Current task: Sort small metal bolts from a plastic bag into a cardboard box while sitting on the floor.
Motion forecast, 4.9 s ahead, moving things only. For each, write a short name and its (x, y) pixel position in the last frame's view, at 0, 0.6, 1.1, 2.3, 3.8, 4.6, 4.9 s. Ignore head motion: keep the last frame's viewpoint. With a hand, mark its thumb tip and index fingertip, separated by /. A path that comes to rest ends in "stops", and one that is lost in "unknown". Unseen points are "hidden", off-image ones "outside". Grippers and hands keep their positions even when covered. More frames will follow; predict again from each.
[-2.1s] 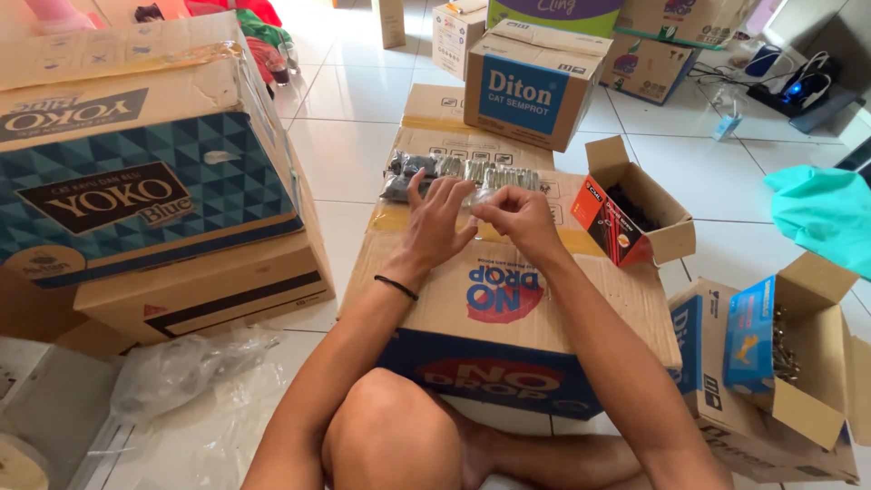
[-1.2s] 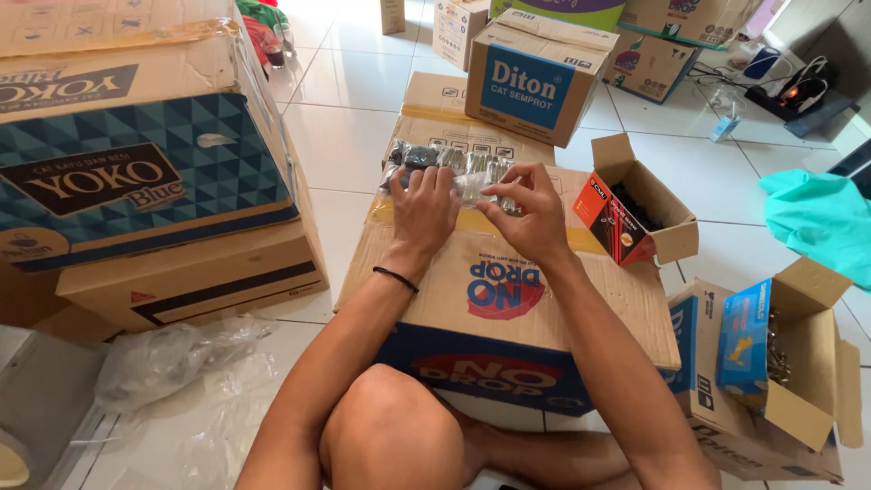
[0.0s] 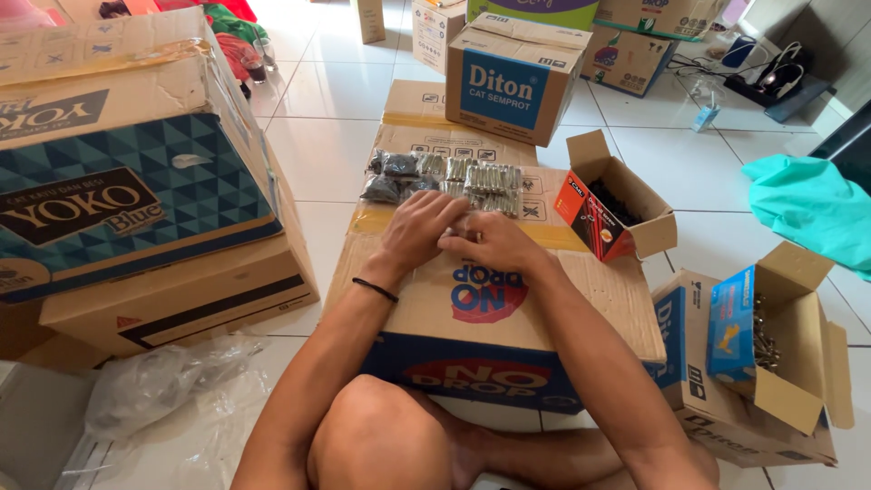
small clear plastic bag: (460, 225) (457, 218) (449, 205) (459, 199) (473, 244) (478, 245) (481, 245)
left hand: (453, 219)/(468, 202) (446, 223)/(459, 190) (449, 216)/(454, 178) (452, 224)/(461, 182) (448, 257)/(459, 228) stops
right hand: (438, 243)/(451, 239) (439, 234)/(437, 216) (453, 204)/(447, 218) (472, 191)/(462, 212) (703, 299)/(697, 286) (579, 280)/(582, 267) (573, 285)/(579, 270)

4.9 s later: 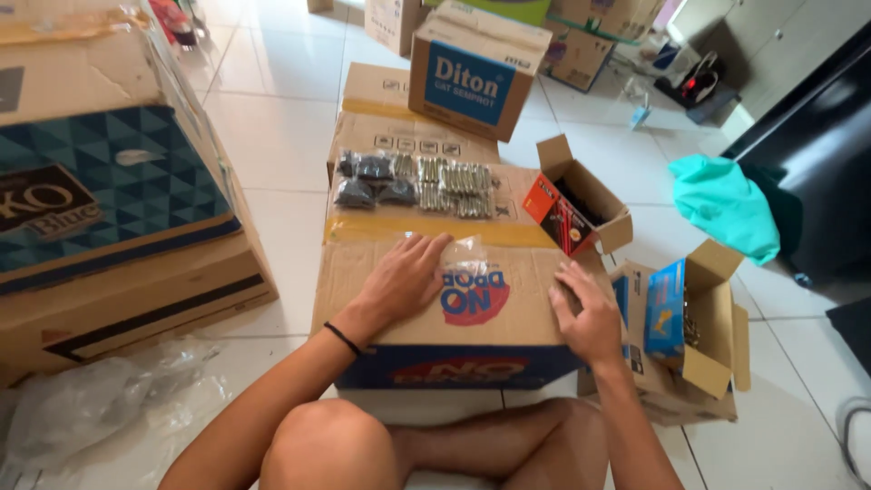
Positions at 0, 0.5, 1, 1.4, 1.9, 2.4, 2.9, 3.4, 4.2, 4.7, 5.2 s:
small clear plastic bag: (464, 253) (460, 253) (459, 250) (461, 253) (466, 268) (467, 263) (499, 236) (463, 204) (472, 210) (479, 214) (483, 220)
metal bolt: hidden hidden hidden hidden hidden hidden hidden (699, 316) (701, 322) (705, 319) (545, 231)
left hand: (436, 271)/(446, 237) (435, 273)/(445, 237) (434, 263)/(443, 234) (439, 270)/(449, 239) (444, 282)/(456, 245) (449, 276)/(460, 243) (489, 266)/(497, 223) (475, 244)/(466, 193) (469, 245)/(458, 176) (467, 249)/(461, 181) (464, 241)/(463, 175)
right hand: (548, 289)/(553, 274) (543, 297)/(551, 277) (547, 298)/(548, 277) (606, 309)/(598, 297) (691, 319)/(696, 311) (671, 319)/(677, 307) (686, 334)/(688, 330) (706, 310)/(712, 315) (704, 322)/(713, 322) (730, 339)/(713, 319) (543, 241)/(548, 224)

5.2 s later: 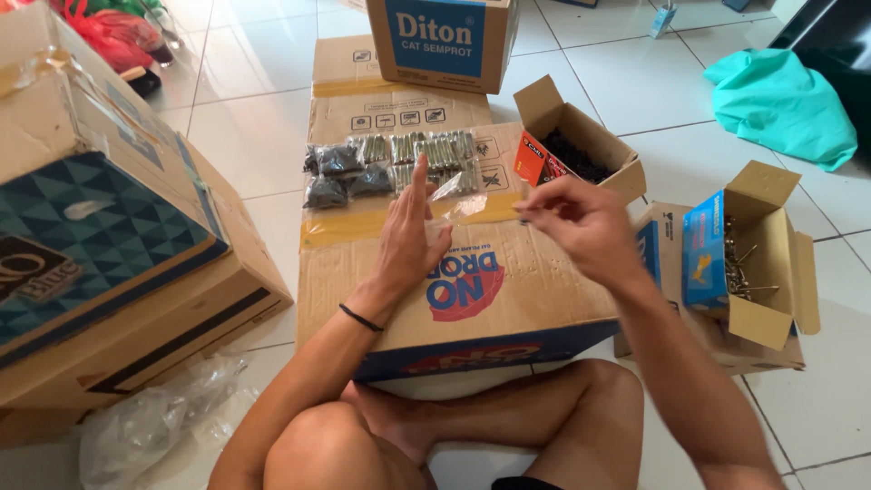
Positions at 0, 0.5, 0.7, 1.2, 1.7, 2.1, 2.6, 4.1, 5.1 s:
small clear plastic bag: (457, 199) (454, 211) (472, 236) (436, 188) (430, 204) (431, 201) (428, 204) (438, 200) (439, 202)
metal bolt: (524, 201) (454, 227) (458, 249) (433, 196) (433, 202) (431, 208) (422, 218) stops
left hand: (445, 223)/(420, 154) (448, 222)/(434, 160) (460, 232)/(471, 185) (418, 189)/(418, 172) (434, 220)/(425, 191) (434, 214)/(430, 198) (421, 199)/(422, 191) (419, 200)/(423, 202) (424, 208)/(421, 202)
right hand: (523, 214)/(526, 193) (464, 237)/(451, 214) (446, 262)/(441, 246) (446, 207)/(432, 187) (446, 214)/(442, 204) (461, 216)/(444, 197) (466, 197)/(442, 178) (732, 279)/(726, 268) (771, 231)/(775, 221)

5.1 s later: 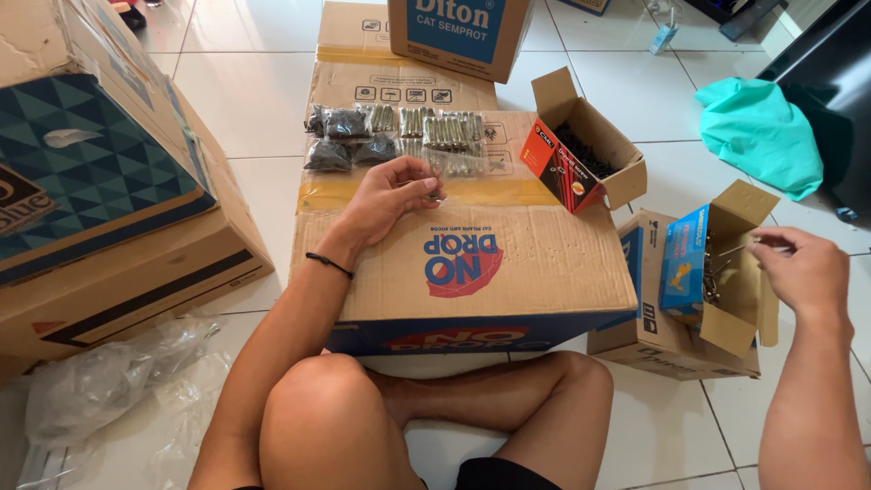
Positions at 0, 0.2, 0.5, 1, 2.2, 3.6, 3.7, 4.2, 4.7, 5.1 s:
small clear plastic bag: (449, 180) (451, 178) (452, 178) (448, 177) (452, 177) (456, 194) stops
metal bolt: (735, 249) (727, 213) (570, 190) (509, 193) (462, 189) (426, 183) (428, 181) (436, 198) stops
left hand: (434, 183)/(431, 178) (434, 185)/(431, 178) (434, 183)/(432, 173) (434, 182)/(433, 171) (435, 183)/(431, 173) (438, 196)/(437, 187) (440, 199)/(439, 192) stops
right hand: (749, 246)/(754, 238) (724, 219)/(738, 204) (584, 189)/(601, 174) (521, 187)/(529, 176) (479, 180)/(481, 173) (601, 201)/(594, 189) (695, 202)/(692, 197) (697, 275)/(705, 259) (684, 272)/(689, 257) (693, 268)/(702, 259)

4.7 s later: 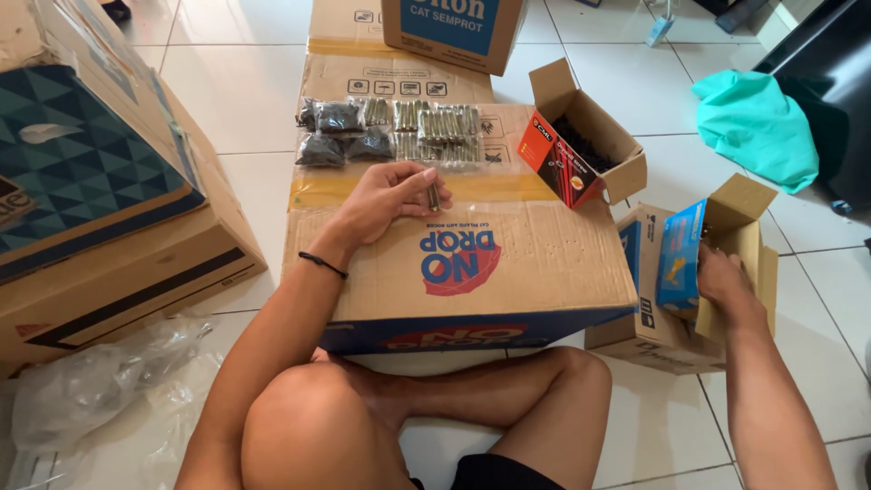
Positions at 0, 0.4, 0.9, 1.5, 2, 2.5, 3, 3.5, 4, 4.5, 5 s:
metal bolt: hidden hidden hidden hidden hidden (726, 221) (524, 180) (519, 191) (503, 191) (449, 199) (448, 195)
left hand: (436, 173)/(442, 188) (434, 173)/(441, 187) (432, 172)/(440, 186) (431, 171)/(439, 186) (431, 172)/(439, 190) (431, 173)/(439, 189) (429, 173)/(439, 184) (430, 171)/(440, 180) (434, 177)/(440, 180) (444, 203)/(442, 184) (444, 210)/(442, 185)
right hand: (681, 266)/(686, 251) (690, 262)/(698, 253) (705, 267)/(702, 266) (710, 248)/(720, 245) (717, 243)/(717, 235) (738, 211)/(739, 206) (533, 197)/(529, 168) (515, 209)/(512, 187) (511, 202)/(504, 182) (464, 226)/(450, 190) (451, 219)/(444, 200)

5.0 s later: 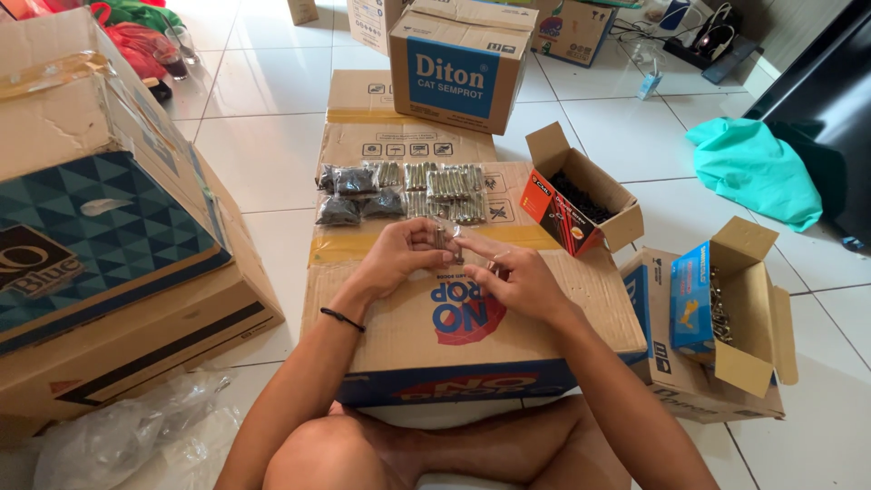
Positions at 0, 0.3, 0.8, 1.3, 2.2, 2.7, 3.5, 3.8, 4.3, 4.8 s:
metal bolt: hidden hidden hidden hidden hidden hidden hidden (731, 308) (713, 282) (548, 247)
right hand: (461, 270)/(454, 252) (452, 279)/(447, 229) (463, 271)/(456, 229) (471, 267)/(461, 253) (562, 278)/(549, 261) (726, 326)/(725, 318) (724, 327)/(723, 321) (742, 311)/(742, 312) (732, 270)/(740, 262) (564, 237)/(574, 232)

